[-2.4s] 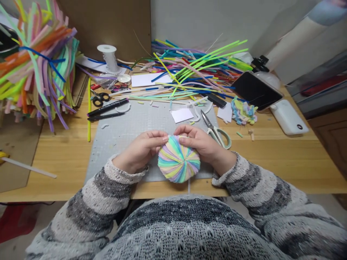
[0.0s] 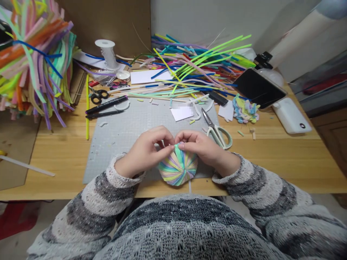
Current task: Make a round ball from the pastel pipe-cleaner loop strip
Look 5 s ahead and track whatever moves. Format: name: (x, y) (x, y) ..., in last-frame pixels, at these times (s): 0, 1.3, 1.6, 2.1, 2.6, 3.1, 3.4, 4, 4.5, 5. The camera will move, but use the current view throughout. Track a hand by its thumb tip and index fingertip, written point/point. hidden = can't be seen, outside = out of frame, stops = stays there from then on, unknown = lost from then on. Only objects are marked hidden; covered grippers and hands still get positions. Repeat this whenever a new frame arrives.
pastel striped pipe-cleaner disc: (178, 165) (179, 168) (179, 169) (177, 167) (172, 163) (172, 165) (173, 164) (173, 159) (172, 163) (172, 165)
left hand: (176, 148)/(174, 149) (170, 146)/(171, 149) (172, 147)/(173, 149) (170, 147)/(171, 149) (174, 144)/(173, 143) (177, 146)/(174, 148) (179, 147)/(175, 150) (175, 142)/(171, 141) (176, 144)/(171, 142) (175, 147)/(173, 147)

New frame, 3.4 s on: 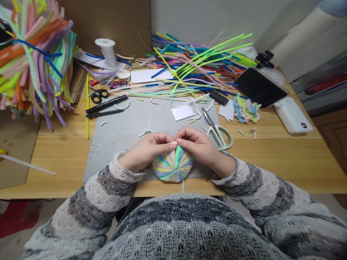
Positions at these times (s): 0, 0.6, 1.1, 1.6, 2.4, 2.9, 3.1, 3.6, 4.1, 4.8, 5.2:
pastel striped pipe-cleaner disc: (173, 163) (173, 158) (172, 162) (172, 165) (174, 167) (177, 167) (181, 173) (183, 180) (185, 148) (179, 137) (181, 128)
left hand: (179, 146)/(175, 149) (175, 141)/(171, 140) (176, 143)/(172, 142) (175, 146)/(173, 146) (174, 147)/(173, 149) (175, 146)/(175, 149) (178, 149)/(177, 152) (181, 161)/(182, 163) (162, 136)/(163, 139) (161, 130)/(159, 132) (157, 129)/(155, 133)
right hand: (175, 141)/(178, 144) (176, 141)/(177, 141) (173, 143)/(176, 143) (175, 146)/(176, 146) (175, 150)/(174, 152) (177, 147)/(178, 147) (179, 151)/(177, 150) (183, 160)/(174, 159) (191, 118)/(176, 127) (191, 132)/(175, 126) (188, 140)/(185, 124)

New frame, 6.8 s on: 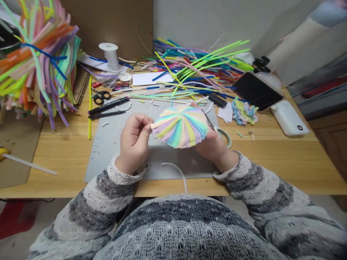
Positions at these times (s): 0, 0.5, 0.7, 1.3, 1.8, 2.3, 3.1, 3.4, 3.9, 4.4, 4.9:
pastel striped pipe-cleaner disc: (180, 126) (183, 138) (179, 135) (178, 138) (172, 132) (173, 133) (174, 133) (174, 140) (174, 145) (170, 150) (168, 151)
left hand: (153, 124)/(150, 128) (160, 131)/(159, 134) (160, 131)/(158, 134) (165, 135)/(164, 138) (170, 142)/(171, 145) (171, 143)/(171, 146) (172, 146)/(173, 149) (177, 146)/(175, 140) (180, 151)/(176, 143) (176, 146)/(173, 140) (174, 145)/(173, 146)
right hand: (205, 132)/(177, 115) (185, 149)/(179, 141) (182, 151)/(171, 152) (174, 150)/(172, 135) (173, 144)/(170, 144) (173, 145)/(170, 144) (174, 149)/(170, 149) (176, 146)/(173, 146) (179, 146)/(176, 148) (180, 146)/(175, 140) (178, 151)/(167, 145)

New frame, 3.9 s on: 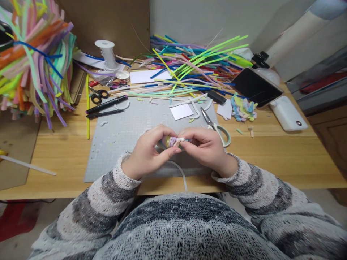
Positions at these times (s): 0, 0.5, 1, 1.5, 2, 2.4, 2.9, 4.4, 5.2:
pastel striped pipe-cleaner disc: (173, 142) (169, 147) (167, 148) (173, 124) (176, 124) (173, 145) (173, 157) stops
left hand: (179, 148)/(175, 140) (175, 144)/(172, 138) (173, 143)/(173, 143) (172, 142)/(169, 139) (161, 130)/(162, 128) (167, 132)/(164, 130) (172, 138)/(171, 136) (172, 137)/(172, 136) (171, 139)/(170, 138)
right hand: (178, 143)/(176, 145) (179, 144)/(174, 137) (177, 148)/(166, 142) (180, 142)/(176, 143) (175, 146)/(170, 135) (177, 134)/(173, 128) (172, 140)/(172, 138) (172, 137)/(172, 142) (174, 135)/(174, 140)

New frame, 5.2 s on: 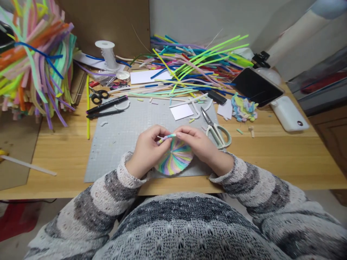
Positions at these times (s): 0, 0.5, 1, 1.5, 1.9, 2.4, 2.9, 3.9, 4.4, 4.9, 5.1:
pastel striped pipe-cleaner disc: (174, 155) (174, 156) (173, 157) (173, 156) (173, 155) (175, 156) (166, 164) (155, 161) (167, 150) stops
white-handled scissors: (215, 129) (215, 129) (215, 129) (215, 129) (215, 129) (215, 129) (213, 128) (213, 138) (210, 154) (198, 153) (193, 149)
left hand: (171, 139)/(170, 138) (170, 139)/(170, 139) (171, 140)/(170, 139) (170, 139)/(170, 138) (170, 138)/(169, 138) (172, 142)/(172, 138) (163, 155)/(170, 143) (144, 156)/(150, 150) (155, 142)/(161, 131) (157, 141)/(164, 130) (157, 141)/(165, 130)
right hand: (174, 136)/(174, 141) (172, 137)/(173, 139) (172, 139)/(173, 140) (173, 138)/(173, 140) (171, 138)/(172, 138) (173, 137)/(175, 140) (205, 130)/(214, 125) (195, 134)/(198, 127) (185, 147)/(184, 143) (181, 147)/(179, 143) (179, 146)/(179, 144)

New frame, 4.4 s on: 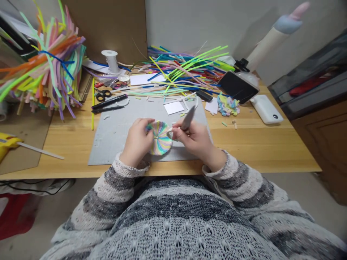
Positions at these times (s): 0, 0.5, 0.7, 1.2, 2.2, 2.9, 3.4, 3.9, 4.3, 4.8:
pastel striped pipe-cleaner disc: (160, 138) (160, 137) (160, 137) (160, 137) (161, 139) (162, 111) (160, 118) (164, 135) stops
white-handled scissors: (184, 125) (178, 127) (175, 126) (174, 125) (198, 109) (193, 109) (193, 109) (193, 112) (190, 114) (216, 109)
left hand: (149, 131)/(155, 122) (151, 130)/(157, 121) (151, 129)/(158, 121) (151, 129)/(158, 121) (149, 131)/(154, 121) (157, 113)/(155, 109) (162, 119)/(159, 116) (163, 134)/(162, 133) (160, 128)/(158, 128) (159, 131)/(157, 134)
right hand: (172, 130)/(172, 129) (169, 131)/(169, 130) (168, 130)/(169, 131) (167, 127)/(168, 128) (191, 106)/(193, 105) (173, 112)/(176, 121) (173, 123)/(181, 131) (187, 114)/(193, 113) (189, 123)/(193, 113) (216, 96)/(211, 101)

